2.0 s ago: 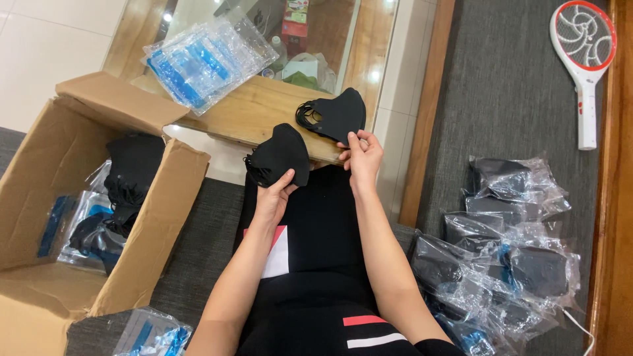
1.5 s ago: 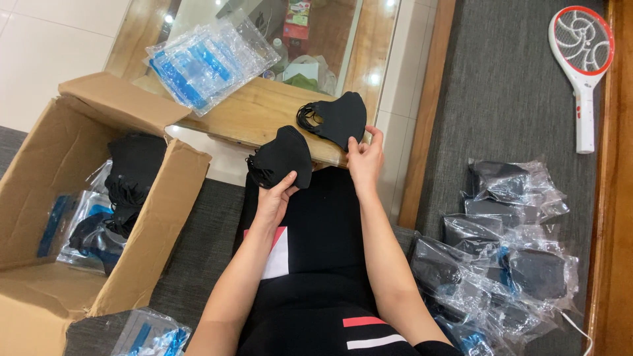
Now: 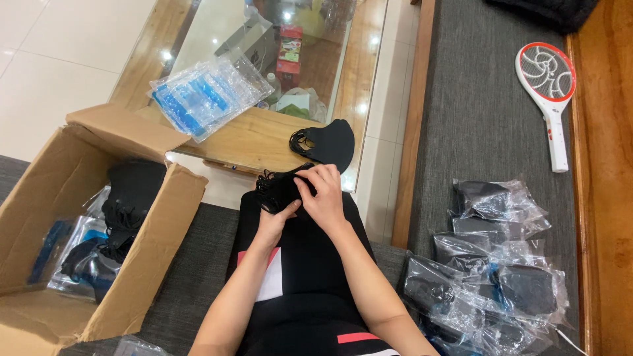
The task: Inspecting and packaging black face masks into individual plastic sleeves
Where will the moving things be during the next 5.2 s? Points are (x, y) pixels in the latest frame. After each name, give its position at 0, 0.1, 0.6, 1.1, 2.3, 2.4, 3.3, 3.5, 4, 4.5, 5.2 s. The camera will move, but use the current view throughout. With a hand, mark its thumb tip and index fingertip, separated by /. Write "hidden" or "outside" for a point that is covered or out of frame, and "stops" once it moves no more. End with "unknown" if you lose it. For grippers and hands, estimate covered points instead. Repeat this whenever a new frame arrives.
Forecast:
stack of black face masks: (281, 191) (281, 190) (279, 175) (280, 176) (277, 182) (276, 182) (283, 185) (282, 188) (281, 190) (280, 175) (271, 179)
black face mask: hidden hidden (270, 186) (283, 184) (330, 141) stops
black face mask: hidden hidden hidden hidden hidden hidden hidden hidden hidden (269, 184) (307, 143)
left hand: (303, 198)/(293, 192) (300, 199)/(290, 189) (286, 191)/(277, 181) (293, 193)/(280, 182) (288, 192)/(277, 179) (288, 191)/(277, 179) (298, 198)/(288, 189) (301, 200)/(291, 192) (303, 197)/(294, 191) (289, 191)/(279, 182) (285, 189)/(275, 180)
right hand: (295, 178)/(296, 175) (295, 180)/(296, 177) (291, 193)/(289, 189) (305, 179)/(303, 174) (341, 159)/(351, 151) (339, 163)/(349, 154) (298, 177)/(303, 153) (296, 175)/(300, 152) (297, 177)/(295, 173) (292, 194)/(291, 189) (328, 162)/(330, 159)

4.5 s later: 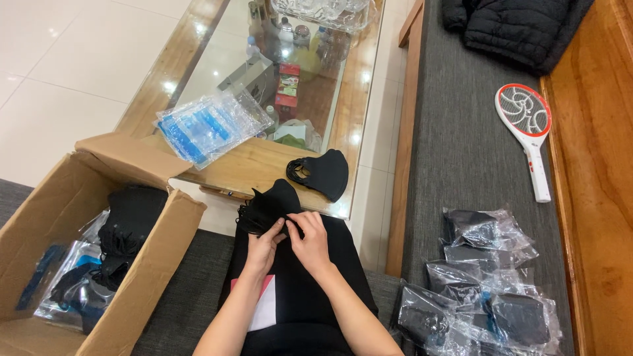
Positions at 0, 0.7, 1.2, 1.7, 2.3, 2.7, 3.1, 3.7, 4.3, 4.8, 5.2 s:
black face mask: (266, 212) (304, 173) (325, 170) (325, 169) (325, 172) (325, 172) (325, 172) (325, 172) (325, 172) hidden hidden
black face mask: hidden hidden hidden hidden hidden hidden hidden hidden (269, 210) (325, 170) (326, 170)
left hand: (285, 219)/(275, 209) (281, 216)/(271, 207) (279, 218)/(269, 207) (283, 218)/(270, 204) (287, 219)/(278, 208) (295, 227)/(287, 215) (297, 229)/(289, 220) (293, 225)/(284, 215) (289, 225)/(275, 212) stops
right hand: (288, 221)/(287, 216) (323, 191)/(325, 188) (336, 188)/(345, 186) (330, 188)/(335, 178) (291, 212)/(301, 189) (297, 209)/(305, 184) (296, 203)/(297, 180) (292, 208)/(294, 205) (294, 214)/(294, 209) (337, 185)/(339, 184) (336, 187)/(343, 182)

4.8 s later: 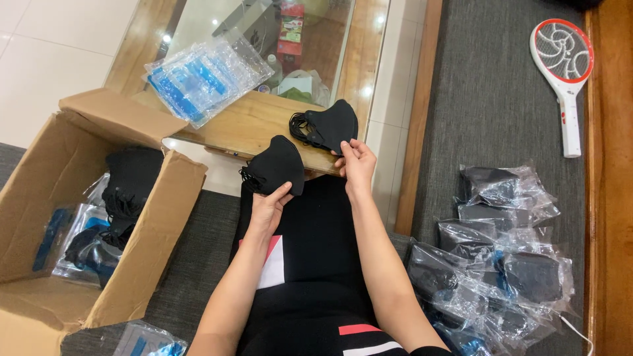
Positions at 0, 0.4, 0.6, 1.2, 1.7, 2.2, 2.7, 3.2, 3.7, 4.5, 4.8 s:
black face mask: hidden hidden hidden hidden hidden hidden hidden (269, 173) (276, 175) (332, 128) (332, 127)
left hand: (291, 184)/(277, 168) (292, 185)/(277, 169) (292, 186)/(278, 169) (292, 181)/(281, 168) (297, 185)/(288, 173) (302, 188)/(293, 180) (301, 187)/(294, 182) (287, 181)/(278, 173) stops
right hand: (344, 143)/(347, 142) (344, 145)/(352, 139) (345, 145)/(354, 140) (307, 165)/(316, 151) (304, 172)/(309, 148) (296, 164)/(293, 146) (291, 164)/(295, 165) (289, 176)/(291, 172) (299, 168)/(296, 164) (343, 146)/(350, 141) (343, 148)/(356, 139)

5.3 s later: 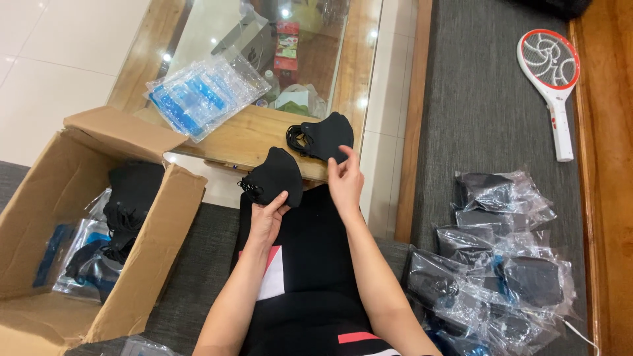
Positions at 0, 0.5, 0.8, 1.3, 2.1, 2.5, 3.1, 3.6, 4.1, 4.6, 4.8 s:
black face mask: hidden hidden hidden hidden (263, 182) (265, 181) (327, 135) stops
left hand: (287, 192)/(276, 180) (293, 194)/(284, 183) (294, 196)/(285, 187) (298, 197)/(290, 188) (282, 189)/(274, 184) (284, 191)/(273, 185) (285, 191)/(273, 181) (285, 192)/(272, 179) (287, 191)/(275, 180) stops
right hand: (332, 161)/(341, 149) (302, 180)/(306, 159) (297, 177)/(300, 151) (294, 173)/(292, 166) (288, 188)/(287, 184) (288, 188)/(289, 183) (339, 156)/(340, 155) (341, 157)/(348, 154) (341, 159)/(351, 156) (292, 185)/(299, 167) (295, 186)/(302, 164)

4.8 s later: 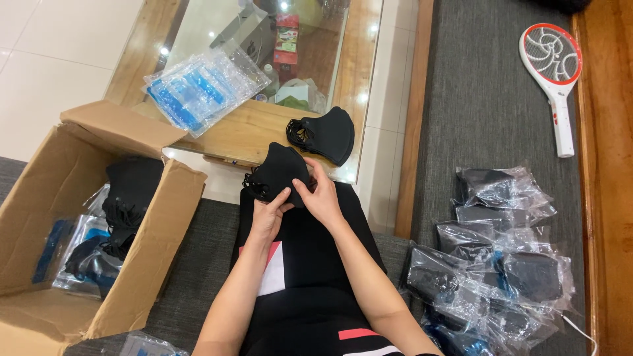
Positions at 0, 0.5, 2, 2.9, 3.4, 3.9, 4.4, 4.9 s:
black face mask: hidden hidden (262, 177) (329, 132) stops
left hand: (290, 187)/(281, 177) (299, 194)/(290, 182) (279, 180)/(271, 175) (284, 186)/(274, 175) (284, 185)/(274, 174) (287, 185)/(279, 176) (297, 192)/(289, 180) (299, 193)/(291, 182)
right hand: (296, 181)/(303, 159) (299, 171)/(299, 148) (288, 184)/(287, 180) (340, 152)/(348, 146) (339, 155)/(351, 146) (294, 179)/(300, 158) (297, 171)/(299, 145) (298, 167)/(295, 156)

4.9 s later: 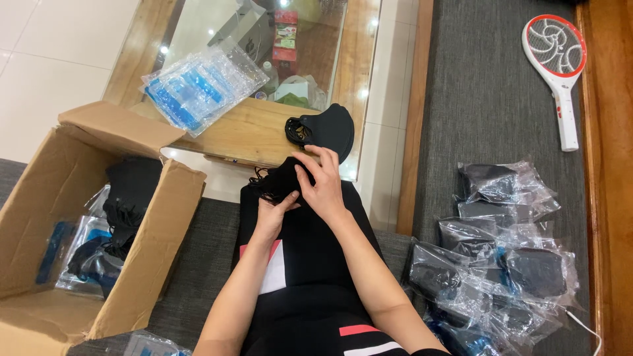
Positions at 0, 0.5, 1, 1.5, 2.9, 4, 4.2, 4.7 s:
stack of black face masks: (279, 182) (278, 180) (273, 168) (274, 167) (276, 173) (280, 176) (281, 179) (278, 181)
black face mask: hidden hidden (265, 176) (272, 175) (328, 129) stops
left hand: (299, 191)/(291, 180) (296, 189)/(288, 180) (284, 183)/(275, 175) (288, 186)/(279, 176) (288, 186)/(278, 173) (292, 187)/(285, 179) stops
right hand: (297, 165)/(293, 154) (295, 171)/(295, 166) (288, 181)/(288, 175) (296, 174)/(293, 170) (340, 146)/(350, 136) (296, 172)/(301, 144) (294, 166)/(292, 147) (294, 164)/(292, 161)

